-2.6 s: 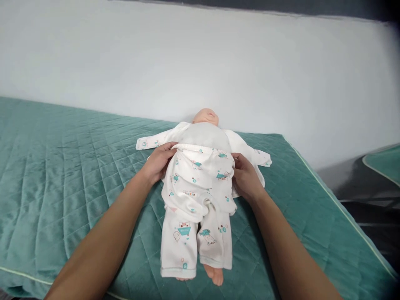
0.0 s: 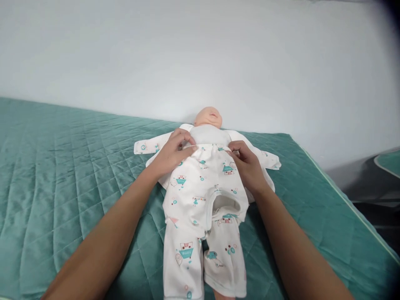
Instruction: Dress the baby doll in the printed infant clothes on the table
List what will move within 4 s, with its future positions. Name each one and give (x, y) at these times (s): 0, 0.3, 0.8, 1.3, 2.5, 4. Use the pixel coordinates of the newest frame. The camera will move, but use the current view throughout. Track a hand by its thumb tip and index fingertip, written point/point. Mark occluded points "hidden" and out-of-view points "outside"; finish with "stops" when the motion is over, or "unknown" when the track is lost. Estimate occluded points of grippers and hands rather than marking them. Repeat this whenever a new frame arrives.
printed white baby pants: (204, 212) (204, 216) (202, 208) (201, 205) (201, 206) (203, 202)
left hand: (194, 149)/(195, 148) (199, 148)/(190, 150) (195, 133)/(187, 137) (183, 149)/(183, 148) unknown
right hand: (227, 152)/(229, 154) (225, 152)/(227, 157) (223, 139)/(226, 146) (228, 151)/(228, 147) (227, 167)/(232, 171) (225, 169)/(222, 159)

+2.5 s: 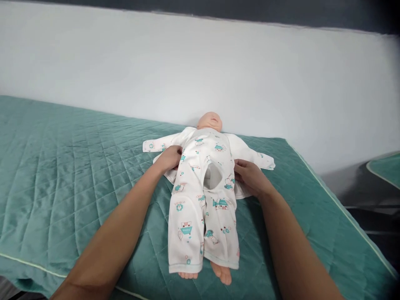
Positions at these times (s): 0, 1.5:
right hand: (226, 164)/(230, 169) (224, 166)/(222, 157)

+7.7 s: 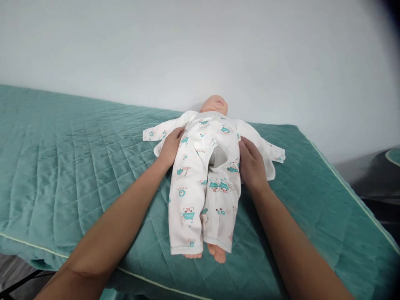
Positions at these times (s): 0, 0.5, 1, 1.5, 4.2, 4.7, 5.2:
printed white baby pants: (205, 179) (204, 184) (202, 200) (205, 209) (205, 195) (204, 194) (205, 188)
left hand: (187, 133)/(191, 130) (178, 151)/(182, 146) (178, 153)/(181, 152) (176, 152)/(180, 152) (173, 144)/(172, 156) (174, 142)/(173, 156) (180, 156)/(184, 158)
right hand: (239, 142)/(233, 136) (228, 253)/(232, 231) (227, 258)/(221, 256) (232, 276)/(223, 260) unknown

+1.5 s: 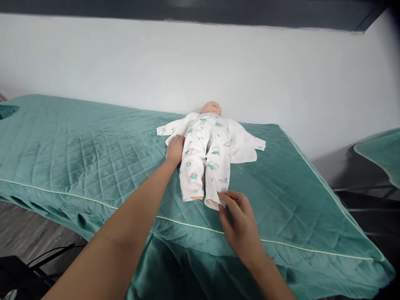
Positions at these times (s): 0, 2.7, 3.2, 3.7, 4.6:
printed white baby pants: (206, 160) (205, 161) (205, 161) (205, 161) (214, 157)
left hand: (183, 142)/(186, 143) (182, 135)/(181, 144) (182, 134)/(181, 144) (186, 145)/(189, 147) (206, 159)/(208, 152)

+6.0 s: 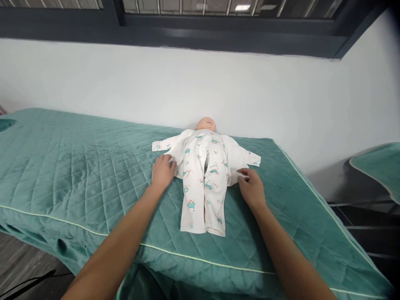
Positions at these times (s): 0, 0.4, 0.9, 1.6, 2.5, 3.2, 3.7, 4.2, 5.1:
left hand: (174, 161)/(172, 157) (167, 154)/(163, 154) (159, 149)/(156, 152) (199, 151)/(202, 149) (207, 127)/(207, 130) (208, 127)/(209, 129) (212, 128)/(208, 129) (206, 132)/(209, 128) (206, 133)/(208, 133)
right hand: (240, 177)/(237, 171) (242, 169)/(249, 173) (252, 153)/(250, 152) (219, 132)/(219, 130) (215, 133)/(213, 132) (213, 133)/(210, 128) (209, 136)/(207, 130) stops

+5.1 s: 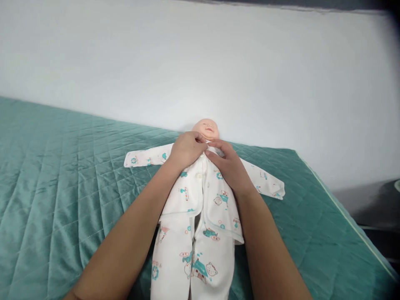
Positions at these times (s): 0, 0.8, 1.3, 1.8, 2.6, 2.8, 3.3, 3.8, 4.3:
left hand: (204, 145)/(206, 146) (204, 145)/(204, 138) (201, 146)/(204, 140) (206, 142)/(206, 147) (198, 144)/(201, 148) (200, 158)/(204, 158) (205, 157)/(207, 161) stops
right hand: (207, 152)/(207, 146) (208, 150)/(210, 148) (210, 150)/(209, 149) (211, 150)/(206, 152) (207, 161)/(210, 148) (204, 172)/(212, 158) (205, 168)/(208, 169) (212, 161)/(211, 165) (211, 163)/(209, 164)

